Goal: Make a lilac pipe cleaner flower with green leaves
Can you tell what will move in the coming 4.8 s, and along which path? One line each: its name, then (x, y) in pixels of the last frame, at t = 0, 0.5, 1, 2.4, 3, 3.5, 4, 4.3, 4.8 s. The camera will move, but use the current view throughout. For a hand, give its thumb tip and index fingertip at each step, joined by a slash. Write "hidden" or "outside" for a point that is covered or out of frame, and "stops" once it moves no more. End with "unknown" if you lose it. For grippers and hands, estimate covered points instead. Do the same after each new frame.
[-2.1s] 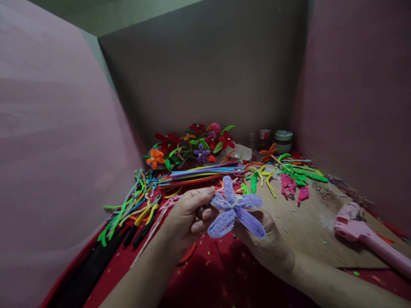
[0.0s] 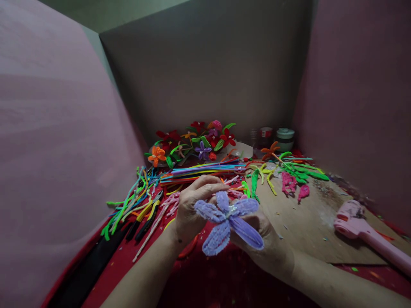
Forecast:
lilac pipe cleaner flower: (228, 218) (231, 214) (246, 186) (242, 178) (240, 178) (241, 178) (241, 179) (244, 181) (241, 178)
left hand: (222, 194)/(232, 189) (222, 193)/(226, 182) (226, 191)/(229, 191) (238, 200)/(236, 207) (235, 197)/(233, 204) (233, 202)/(235, 210) (236, 199)/(237, 205) (236, 203)/(236, 213) (235, 199)/(235, 204)
right hand: (224, 235)/(232, 247) (225, 233)/(227, 240) unknown

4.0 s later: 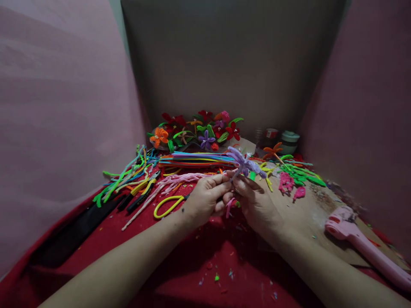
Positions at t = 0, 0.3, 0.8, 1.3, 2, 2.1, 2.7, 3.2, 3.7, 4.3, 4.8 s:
lilac pipe cleaner flower: (243, 164) (246, 167) (243, 163) (246, 168) (243, 164) (244, 164) (248, 166) (250, 167) (248, 166) (243, 170) (234, 179)
left hand: (235, 182)/(235, 189) (234, 187)/(232, 197) (235, 182)/(233, 188) (234, 189)/(234, 197) (235, 184)/(230, 191) (235, 184)/(231, 191) (238, 190)/(236, 193) (238, 188)/(237, 190) (237, 187)/(235, 194) (234, 183)/(233, 177) (220, 177)/(210, 191)
right hand: (235, 179)/(229, 178) (235, 181)/(235, 181) (235, 181)/(231, 179) (234, 184)/(235, 182) (233, 185)/(231, 181) (234, 185)/(232, 181) (233, 185)/(237, 182) (234, 183)/(236, 183) (234, 184)/(238, 184) (237, 184)/(236, 179) (229, 189)/(226, 187)

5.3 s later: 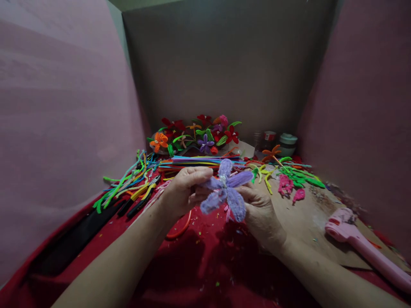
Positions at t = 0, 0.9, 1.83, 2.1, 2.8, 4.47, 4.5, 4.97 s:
lilac pipe cleaner flower: (225, 187) (230, 182) (242, 166) (242, 166) (245, 168) (259, 155) (260, 155) (250, 165)
left hand: (213, 172)/(201, 188) (219, 173)/(213, 184) (231, 188)/(229, 196) (235, 185)/(227, 193) (234, 189)/(232, 198) unknown
right hand: (226, 196)/(220, 192) (229, 193)/(225, 191) (231, 187)/(230, 184) (233, 186)/(232, 182) (232, 190)/(230, 184) (249, 172)/(249, 170) (248, 172)/(248, 171) (240, 181)/(240, 179)

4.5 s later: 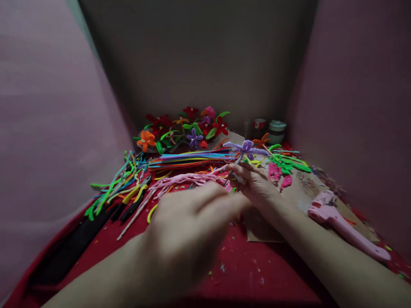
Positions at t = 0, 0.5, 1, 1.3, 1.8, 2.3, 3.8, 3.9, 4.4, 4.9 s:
lilac pipe cleaner flower: (245, 150) (236, 160) (237, 160) (263, 141) (290, 135) (286, 134) (280, 138) (278, 138) (257, 151) (248, 155)
green pipe cleaner leaf: (231, 197) (231, 197) (231, 197) (231, 197) (231, 197) (231, 197) hidden (237, 172) (228, 146) (240, 154)
left hand: (220, 205)/(232, 197) (224, 196)/(224, 200) (224, 187)/(223, 191) (226, 173)/(223, 179) unknown
right hand: (234, 168)/(235, 166) (226, 179)/(227, 176) (226, 178)/(227, 176) (246, 157)/(248, 157) (268, 147)/(268, 148) (264, 150)/(265, 149) (261, 151)/(263, 153) (260, 152)/(261, 153) (242, 167)/(243, 168) (236, 175)/(237, 172)

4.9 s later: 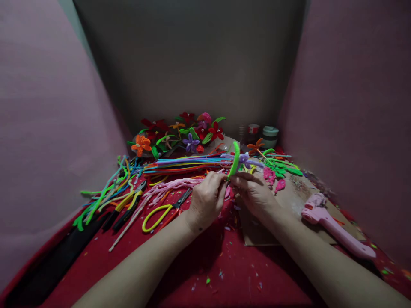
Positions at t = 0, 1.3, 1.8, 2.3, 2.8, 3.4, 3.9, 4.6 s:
lilac pipe cleaner flower: (243, 160) (241, 162) (242, 162) (240, 163) (240, 163) (238, 158) (240, 161) (231, 158)
left hand: (225, 183)/(229, 181) (227, 183)/(225, 183) (230, 182)/(226, 179) (229, 186)/(230, 188) (226, 185)/(230, 184) (228, 185)/(225, 185) (227, 185)/(226, 188) (224, 183)/(220, 189)
right hand: (231, 180)/(233, 176) (229, 182)/(231, 180) (231, 182)/(233, 179) (231, 181)/(232, 180) (232, 178)/(228, 185) (228, 181)/(226, 177) (227, 181)/(226, 180) (225, 185)/(222, 177)

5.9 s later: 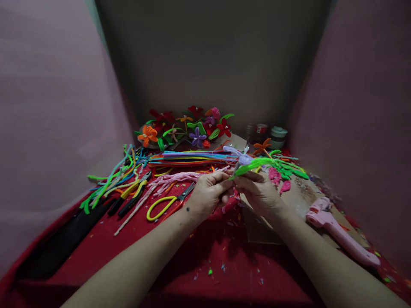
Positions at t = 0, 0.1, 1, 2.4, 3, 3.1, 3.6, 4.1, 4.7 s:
green pipe cleaner leaf: (253, 164) (254, 163) (245, 162) (238, 159) (240, 162) (238, 161) (240, 163) (245, 165) (245, 168)

